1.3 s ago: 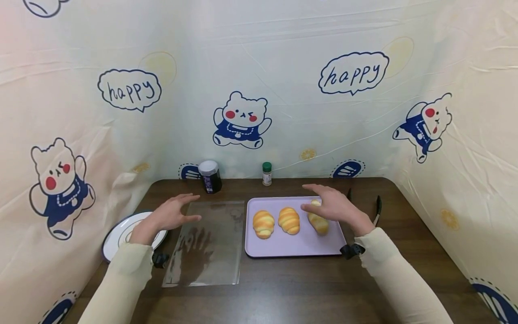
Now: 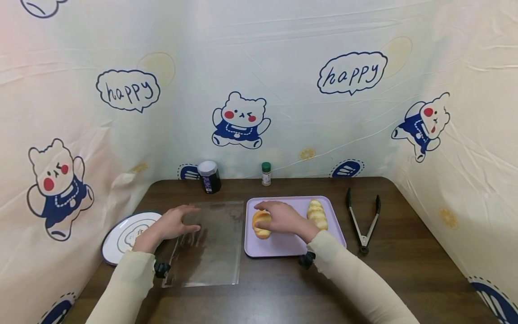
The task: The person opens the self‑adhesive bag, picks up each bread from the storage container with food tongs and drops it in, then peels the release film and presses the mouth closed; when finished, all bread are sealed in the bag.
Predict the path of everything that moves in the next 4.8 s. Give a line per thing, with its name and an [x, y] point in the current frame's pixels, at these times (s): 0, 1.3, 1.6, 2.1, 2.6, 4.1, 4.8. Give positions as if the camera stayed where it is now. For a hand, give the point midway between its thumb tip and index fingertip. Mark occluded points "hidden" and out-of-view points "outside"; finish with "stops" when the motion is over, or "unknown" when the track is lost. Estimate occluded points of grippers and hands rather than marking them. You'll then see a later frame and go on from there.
clear plastic self-adhesive bag: [207, 243] [208, 244] [207, 245] [205, 249] [203, 246] [212, 233] [215, 236]
left hand: [192, 218] [189, 230] [188, 231] [185, 228] [184, 218] [200, 206] [206, 207]
right hand: [248, 216] [228, 236] [229, 238] [224, 235] [232, 221] [247, 203] [244, 206]

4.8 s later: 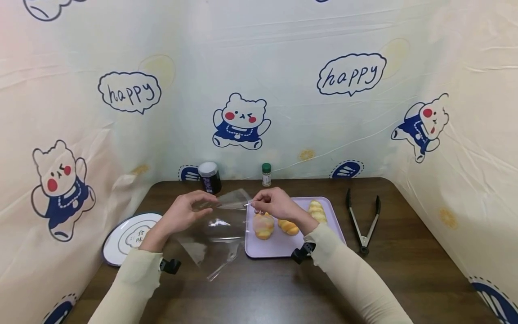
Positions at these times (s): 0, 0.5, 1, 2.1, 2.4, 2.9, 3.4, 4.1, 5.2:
clear plastic self-adhesive bag: [216, 236] [221, 239] [224, 240] [224, 234] [224, 233] [226, 231] [226, 230] [226, 224] [224, 222]
left hand: [207, 207] [227, 208] [238, 211] [234, 211] [234, 211] [229, 211] [227, 213] [236, 214] [232, 212]
right hand: [244, 206] [244, 208] [244, 211] [248, 213] [249, 213] [251, 211] [253, 211] [256, 210] [317, 203]

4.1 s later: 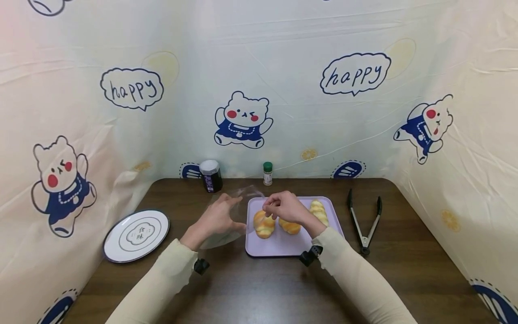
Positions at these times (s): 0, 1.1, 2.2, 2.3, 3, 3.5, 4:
metal tongs with black tips: [365, 223] [365, 223] [365, 223] [364, 222] [367, 219] [370, 216] [364, 211]
right hand: [257, 209] [319, 203] [364, 224] [363, 226] [363, 230] [366, 223] [361, 213]

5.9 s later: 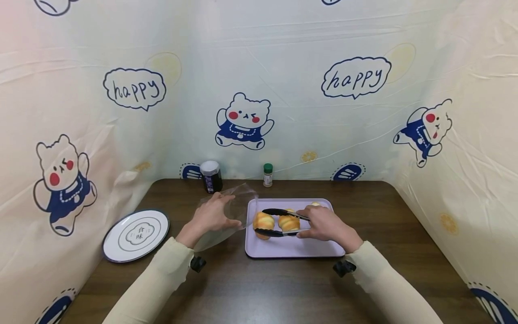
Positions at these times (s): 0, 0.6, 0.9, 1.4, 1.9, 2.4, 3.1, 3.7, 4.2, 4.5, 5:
metal tongs with black tips: [296, 224] [301, 217] [304, 208] [297, 206] [282, 206] [280, 208] [279, 213] [279, 220] [283, 223] [284, 226] [280, 223]
orange striped bread roll: [264, 225] [266, 216] [270, 203] [258, 203] [245, 207] [246, 209] [247, 216] [247, 224] stops
right hand: [290, 225] [297, 218] [304, 210] [297, 209] [283, 209] [281, 209] [279, 214] [276, 221] [281, 224] [281, 227] [276, 225]

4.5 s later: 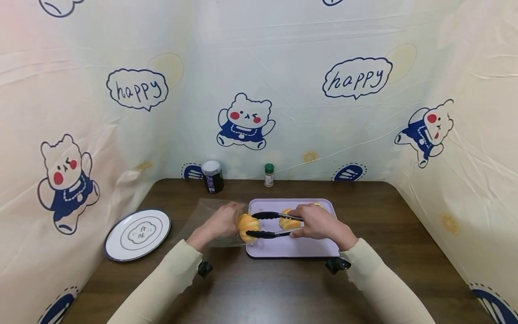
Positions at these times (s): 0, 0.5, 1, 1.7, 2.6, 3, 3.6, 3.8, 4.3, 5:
metal tongs with black tips: [285, 226] [281, 223] [284, 222] [282, 227] [278, 222] [278, 222] [278, 225] [278, 223] [274, 221] [279, 221]
right hand: [282, 227] [277, 224] [280, 223] [279, 229] [274, 223] [274, 223] [275, 226] [274, 225] [271, 223] [277, 221]

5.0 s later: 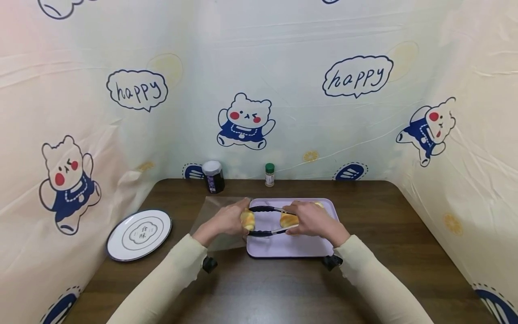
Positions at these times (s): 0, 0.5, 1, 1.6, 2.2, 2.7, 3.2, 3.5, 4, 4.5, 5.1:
metal tongs with black tips: [279, 221] [276, 219] [272, 217] [270, 219] [269, 220] [278, 217] [297, 216] [309, 215] [320, 219] [320, 220] [313, 214]
orange striped bread roll: [247, 221] [244, 218] [241, 218] [241, 220] [240, 223] [239, 227] [236, 225] stops
orange striped bread roll: [289, 221] [289, 221] [289, 221] [289, 221] [289, 221] [289, 221] [289, 221] [289, 221] [289, 221] [289, 222] [275, 216]
right hand: [277, 221] [272, 220] [270, 219] [268, 219] [265, 220] [274, 218] [293, 217] [306, 216] [319, 219] [320, 221] [312, 215]

